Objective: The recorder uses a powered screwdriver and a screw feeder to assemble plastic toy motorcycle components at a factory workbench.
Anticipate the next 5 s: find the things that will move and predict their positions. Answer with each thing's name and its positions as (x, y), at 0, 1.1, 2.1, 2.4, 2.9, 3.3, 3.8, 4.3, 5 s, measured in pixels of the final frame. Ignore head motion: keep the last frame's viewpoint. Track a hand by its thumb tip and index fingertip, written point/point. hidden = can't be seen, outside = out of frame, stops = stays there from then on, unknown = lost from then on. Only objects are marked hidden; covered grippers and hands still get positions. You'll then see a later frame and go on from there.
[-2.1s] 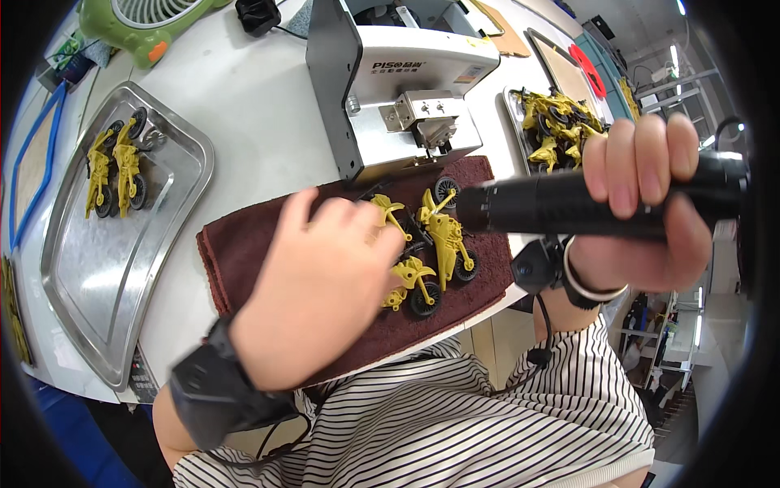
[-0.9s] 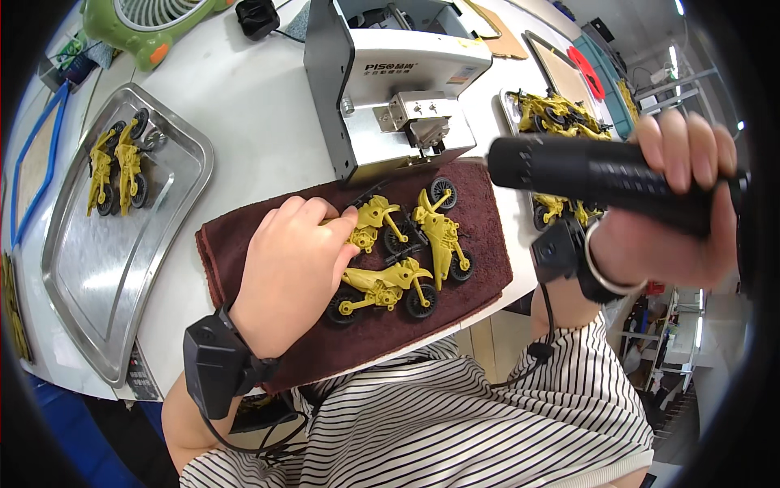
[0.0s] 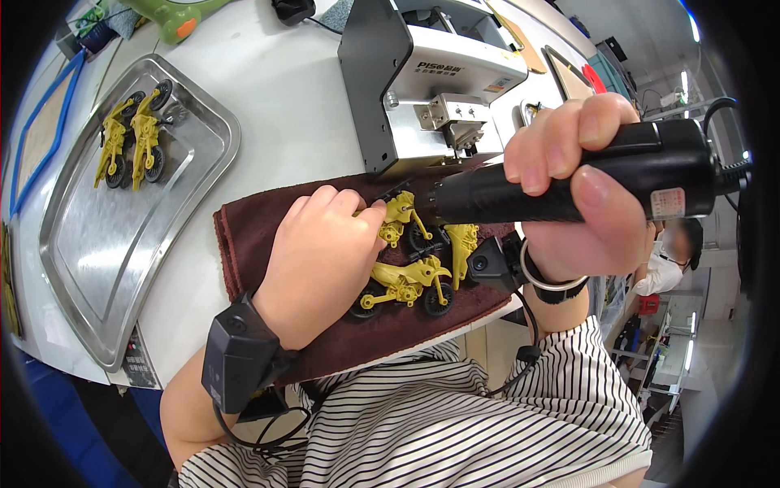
black electric screwdriver: (573, 185) (593, 146) (533, 266) (612, 227) (606, 166) (579, 284) (556, 294) (623, 196) (564, 305)
left hand: (373, 244)/(377, 213) (371, 246)/(378, 211) (373, 246)/(381, 211) (379, 245)/(385, 215) (396, 310)/(389, 278) (393, 305)/(384, 272) (396, 302)/(384, 275) stops
right hand: (589, 193)/(585, 132) (666, 145)/(656, 100) (523, 313)/(565, 250) (698, 273)/(708, 226) (663, 182)/(664, 131) (625, 332)/(651, 277) (552, 340)/(596, 291) (707, 250)/(714, 206) (605, 363)/(639, 310)

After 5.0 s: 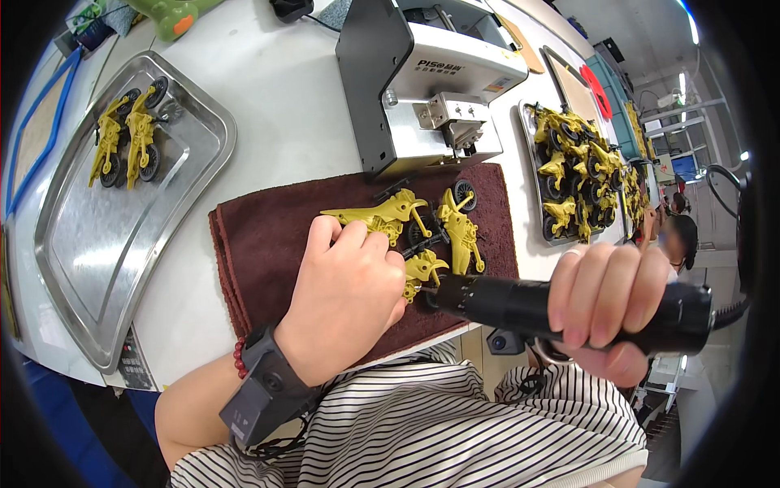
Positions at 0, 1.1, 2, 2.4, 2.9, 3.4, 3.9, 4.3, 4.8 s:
black electric screwdriver: (567, 309) (552, 332) (607, 197) (609, 171) (619, 167) (632, 187) (622, 127) (629, 271) (589, 331)
right hand: (606, 367)/(640, 315) (575, 393)/(612, 354) (681, 220)/(679, 179) (659, 189)/(655, 149) (666, 186)/(661, 149) (689, 214)/(684, 172) (661, 132)/(642, 76) (681, 328)/(693, 275) (592, 378)/(620, 344)

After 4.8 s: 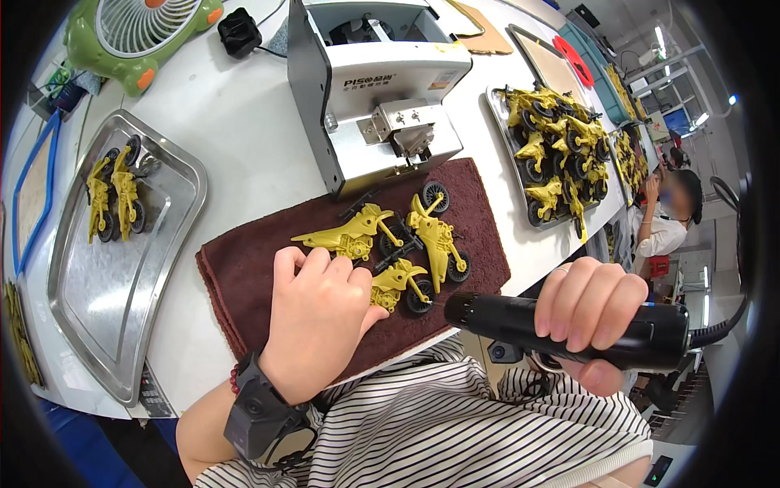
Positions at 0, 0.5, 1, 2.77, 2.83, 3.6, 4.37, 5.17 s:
black electric screwdriver: (567, 327) (546, 341) (615, 294) (562, 180) (560, 178) (565, 180) (562, 180) (568, 149)
left hand: (379, 312)/(355, 297) (379, 317)/(359, 290) (380, 315)/(357, 291) (371, 340)/(353, 309) (373, 337)/(354, 305) (377, 330)/(357, 299) (379, 328)/(356, 298) (356, 331)/(339, 296)
right hand: (575, 377)/(602, 339) (534, 386)/(559, 358) (672, 328)/(686, 286) (581, 190)/(585, 162) (582, 195)/(588, 164) (576, 195)/(590, 168) (579, 200)/(582, 167) (568, 146)/(561, 114)

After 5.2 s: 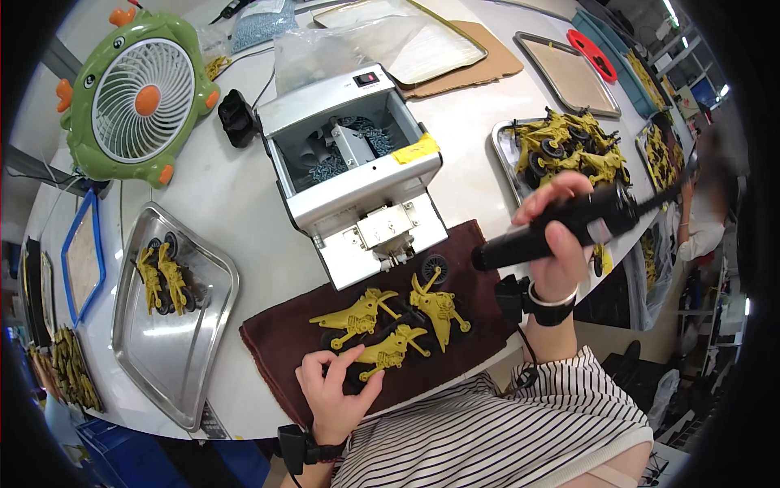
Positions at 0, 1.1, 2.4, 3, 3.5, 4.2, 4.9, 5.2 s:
black electric screwdriver: (555, 232) (477, 194) (474, 184) stops
silver screw feeder machine: (351, 171) (351, 171) (327, 137) (332, 149) (335, 157) (345, 163) stops
left hand: (374, 377)/(357, 353) (373, 371)/(355, 347) (279, 122)/(282, 100) (297, 141)/(281, 94) (312, 167)/(270, 99) (334, 209)/(266, 111) (288, 280)/(217, 174) (213, 297)/(200, 262)
right hand: (555, 228)/(557, 179) (460, 189)/(476, 159) (319, 76)/(332, 63) (337, 93)/(344, 66) (348, 131)/(374, 62) (375, 183)/(385, 81) (460, 203)/(490, 87) (549, 167)/(558, 105)

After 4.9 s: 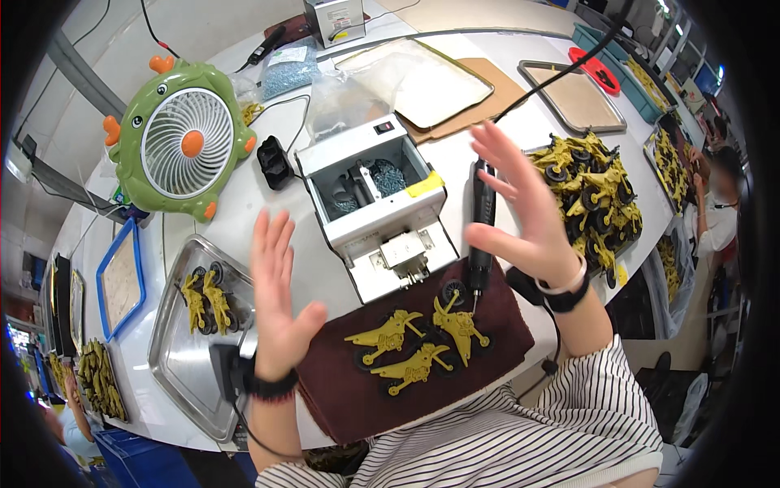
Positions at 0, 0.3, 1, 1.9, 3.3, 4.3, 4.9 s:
silver screw feeder machine: (373, 203) (373, 203) (373, 203) (373, 203) (373, 203) (397, 240) (386, 240)
left hand: (327, 301)/(262, 212) (258, 318)/(246, 288) (308, 296)/(309, 292) (315, 295)/(314, 292) (335, 301)/(331, 300) (388, 331)/(319, 253) (370, 342)/(326, 272)
right hand: (470, 233)/(492, 128) (545, 194)/(550, 137) (484, 216)/(477, 183) (475, 226)/(468, 183) (384, 207)/(360, 129) (471, 266)/(443, 194) (467, 268)/(438, 178)

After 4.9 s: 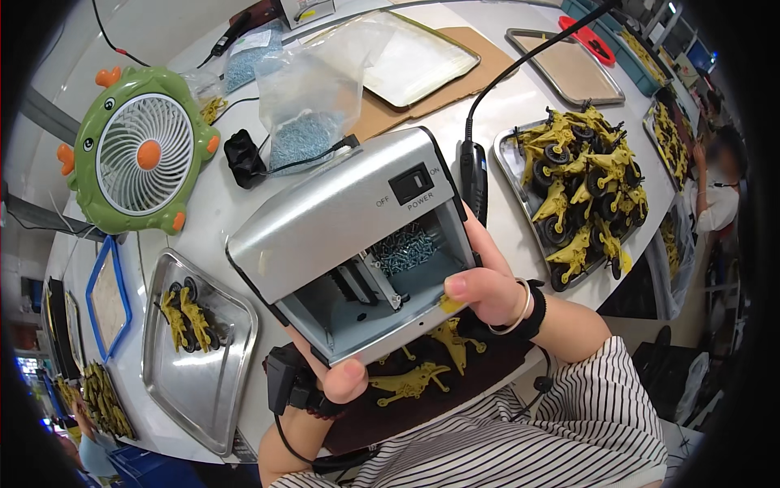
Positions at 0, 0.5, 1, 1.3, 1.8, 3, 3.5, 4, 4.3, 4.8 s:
silver screw feeder machine: (360, 250) (349, 257) (335, 216) (343, 211) (345, 238) (345, 205) (337, 219) (335, 201) (340, 207) (318, 182)
left hand: (352, 362)/(302, 281) (333, 388)/(337, 300) (259, 286)/(271, 251) (271, 271)/(291, 238) (288, 293)/(279, 243) (282, 312)/(261, 244) (297, 353)/(288, 262) (287, 279)/(258, 227) (329, 301)/(325, 255) (254, 189)/(288, 171)
right hand: (453, 285)/(417, 172) (437, 310)/(426, 172) (377, 195)/(354, 167) (387, 183)/(362, 147) (436, 250)/(408, 163) (399, 213)/(389, 157) (414, 242)/(399, 155) (391, 193)/(379, 148) (387, 249)/(394, 140) (309, 138)/(324, 122)

